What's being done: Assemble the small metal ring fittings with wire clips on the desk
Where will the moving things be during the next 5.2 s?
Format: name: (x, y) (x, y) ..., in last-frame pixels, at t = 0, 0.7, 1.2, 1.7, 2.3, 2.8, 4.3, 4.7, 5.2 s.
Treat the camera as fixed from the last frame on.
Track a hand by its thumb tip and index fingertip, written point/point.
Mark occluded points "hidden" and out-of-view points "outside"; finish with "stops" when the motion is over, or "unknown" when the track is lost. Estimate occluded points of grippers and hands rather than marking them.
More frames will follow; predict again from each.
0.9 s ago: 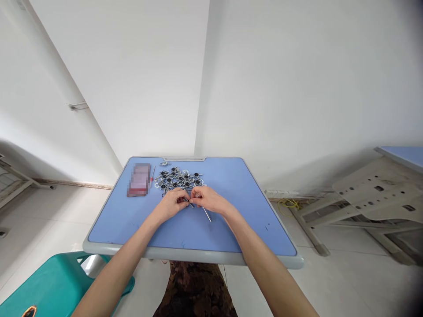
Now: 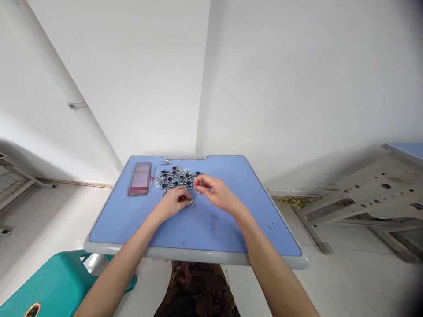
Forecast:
right hand: (199, 186)/(196, 187) (197, 188)/(194, 188) (195, 186)/(188, 183) (193, 187)/(187, 182) (194, 186)/(186, 184) (193, 188)/(186, 185) (195, 189)/(188, 184) (195, 191)/(187, 187) (193, 190)/(188, 187)

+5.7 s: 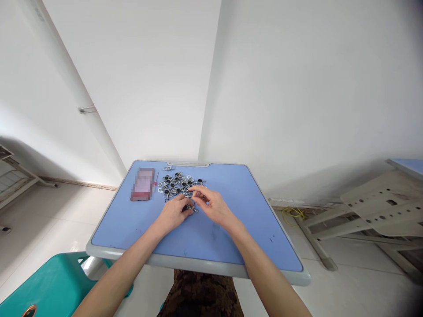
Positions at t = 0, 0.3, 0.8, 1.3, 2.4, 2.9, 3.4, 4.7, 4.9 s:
right hand: (196, 196)/(189, 191) (199, 196)/(193, 194) (195, 195)/(195, 197) (196, 195)/(191, 193) (197, 195)/(195, 194) (195, 198)/(192, 199) (194, 199)/(189, 201) (191, 197)/(192, 198) (192, 195)/(192, 195)

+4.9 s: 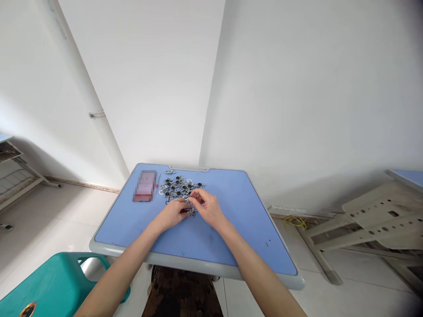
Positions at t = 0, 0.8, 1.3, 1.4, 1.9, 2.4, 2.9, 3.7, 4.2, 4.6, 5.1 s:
thin metal screwdriver: (191, 202) (192, 201) (191, 199) (191, 199) (192, 200) (193, 203) (192, 202) (213, 183) stops
metal ring fitting with prongs: (190, 211) (191, 211) (192, 211) (192, 212) (191, 211) (192, 212) (192, 210) (167, 172) stops
left hand: (189, 213)/(194, 213) (190, 213)/(195, 212) (190, 213)/(196, 212) (190, 213)/(196, 212) (189, 213)/(197, 211) (191, 213)/(196, 212) (189, 213)/(193, 214) (165, 175)/(168, 171) (166, 176)/(169, 173) (166, 184)/(172, 180) (178, 190)/(176, 182)
right hand: (191, 198)/(191, 198) (191, 195)/(192, 196) (190, 194)/(190, 194) (190, 194)/(190, 194) (193, 197)/(190, 199) (193, 200)/(192, 202) (192, 198)/(194, 201) (220, 175)/(219, 179) stops

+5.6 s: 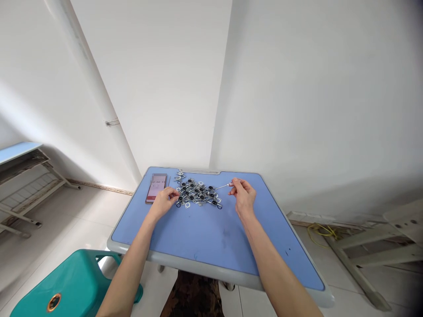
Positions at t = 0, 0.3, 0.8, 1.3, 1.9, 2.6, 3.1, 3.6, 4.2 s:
thin metal screwdriver: (225, 186) (226, 187) (225, 187) (224, 187) (225, 197) (217, 196) hidden hidden hidden
metal ring fitting with prongs: (180, 199) (180, 199) (177, 194) (199, 221) stops
small silver metal insert: hidden hidden hidden hidden hidden (183, 204) (200, 214) (200, 221) (200, 221)
left hand: (176, 196)/(179, 196) (180, 202)/(182, 197) (177, 197)/(179, 194) (196, 223)/(199, 223) (172, 198)/(177, 196) (183, 203)/(186, 205) (199, 221)/(198, 213) (197, 223)/(200, 221) (199, 222)/(201, 223)
right hand: (233, 178)/(233, 182) (233, 178)/(233, 183) (233, 179)/(233, 184) (231, 180)/(231, 184) (232, 179)/(230, 187) (215, 189)/(212, 190) (205, 212)/(207, 218) (207, 219)/(208, 224) (204, 221)/(207, 226)

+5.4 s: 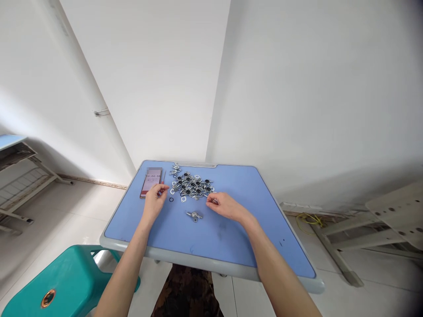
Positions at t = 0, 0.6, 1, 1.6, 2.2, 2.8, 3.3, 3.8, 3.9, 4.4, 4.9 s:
black rubber ring: (171, 199) (171, 199) (172, 198) (194, 202) (196, 206) (199, 212) (196, 212) hidden hidden hidden hidden
left hand: (166, 191)/(170, 189) (170, 198)/(172, 196) (171, 199)/(173, 200) (193, 202)/(191, 202) (194, 207)/(195, 210) (193, 206)/(195, 208) (193, 209)/(195, 211) (191, 208)/(195, 210) (191, 210)/(195, 210) (193, 217)/(196, 214) (190, 214)/(194, 213)
right hand: (208, 203)/(209, 208) (209, 200)/(210, 205) (207, 199)/(209, 204) (198, 203)/(198, 206) (199, 207)/(200, 210) (204, 213)/(203, 217) (201, 213)/(200, 217) (199, 204)/(197, 208) (201, 203)/(198, 207) (204, 213)/(202, 216) (204, 221)/(203, 221)

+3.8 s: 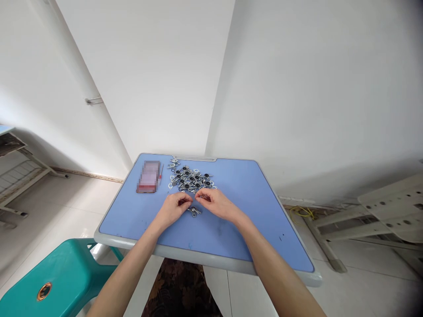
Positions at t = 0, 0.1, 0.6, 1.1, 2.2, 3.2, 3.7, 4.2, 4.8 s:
silver metal retaining ring: (182, 193) (182, 193) (182, 193) (182, 193) (182, 193) (182, 193) (195, 201) (197, 210) (195, 207)
left hand: (190, 203)/(194, 204) (190, 205)/(194, 205) (192, 212)/(195, 209) (189, 208)/(193, 208) (177, 192)/(178, 193) (181, 194)/(185, 194) (193, 203)/(199, 195) (190, 201)/(196, 202) (189, 204)/(197, 206)
right hand: (199, 199)/(196, 202) (201, 198)/(198, 201) (204, 208)/(202, 211) (203, 215)/(202, 216) (204, 202)/(204, 205) (202, 197)/(202, 201) (199, 203)/(198, 206) (202, 215)/(202, 218) (200, 207)/(200, 211)

